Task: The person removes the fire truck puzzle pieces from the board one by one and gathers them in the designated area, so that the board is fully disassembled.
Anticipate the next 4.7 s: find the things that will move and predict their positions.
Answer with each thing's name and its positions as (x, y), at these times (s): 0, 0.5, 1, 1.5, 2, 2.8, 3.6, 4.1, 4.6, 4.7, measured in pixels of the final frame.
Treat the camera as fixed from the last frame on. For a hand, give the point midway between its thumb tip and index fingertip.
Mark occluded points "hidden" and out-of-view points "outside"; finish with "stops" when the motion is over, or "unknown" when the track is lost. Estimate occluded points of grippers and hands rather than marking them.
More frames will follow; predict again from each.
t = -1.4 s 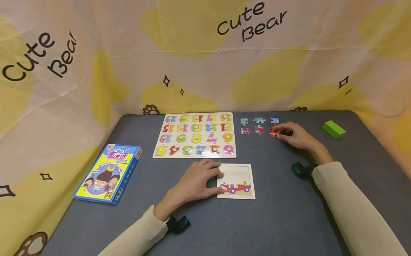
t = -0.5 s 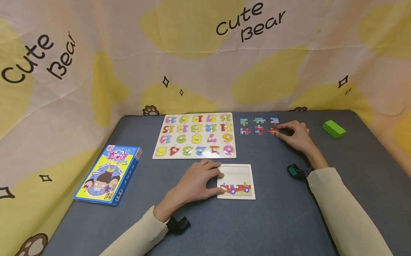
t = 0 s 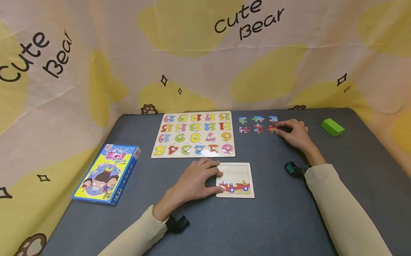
right hand: (274, 128) (276, 126) (271, 130) (246, 150) (229, 176) (224, 185) (224, 184) (224, 186) stops

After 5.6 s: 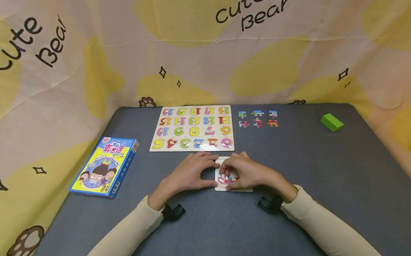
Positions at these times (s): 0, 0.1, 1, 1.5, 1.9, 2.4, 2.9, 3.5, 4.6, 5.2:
jigsaw corner piece with red and white stripes: (222, 181) (222, 181) (229, 169) (241, 148) (246, 141) (244, 137) stops
right hand: (222, 184) (222, 184) (226, 171) (238, 150) (243, 142) (242, 137) (245, 138) (244, 136) (241, 146) (230, 181)

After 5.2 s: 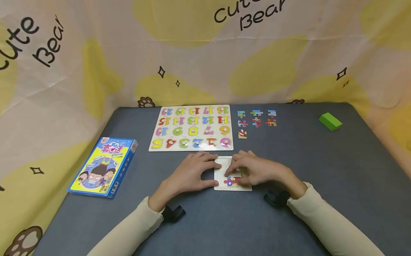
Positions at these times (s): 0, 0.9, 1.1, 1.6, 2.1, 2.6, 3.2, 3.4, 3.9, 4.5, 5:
jigsaw edge piece with red truck body and blue wheel: (232, 182) (232, 182) (232, 182) (232, 182) (232, 181) (234, 175) (242, 157) (246, 152) (255, 145) (258, 136) (258, 134)
right hand: (230, 181) (232, 183) (232, 182) (232, 184) (230, 184) (231, 177) (239, 158) (243, 154) (251, 146) (255, 137) (255, 135)

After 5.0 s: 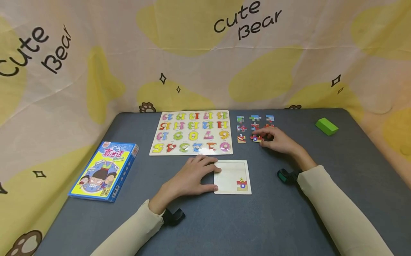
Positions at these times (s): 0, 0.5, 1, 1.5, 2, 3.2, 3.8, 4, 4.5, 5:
right hand: (254, 139) (255, 138) (257, 138) (257, 138) (242, 160) (238, 185) stops

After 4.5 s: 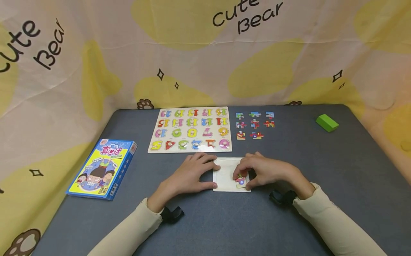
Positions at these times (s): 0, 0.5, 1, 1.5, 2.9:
jigsaw corner piece with blue wheel and yellow detail: (241, 181) (240, 179) (246, 164) (258, 151) (272, 136)
right hand: (238, 185) (237, 183) (243, 166) (255, 152) (270, 137)

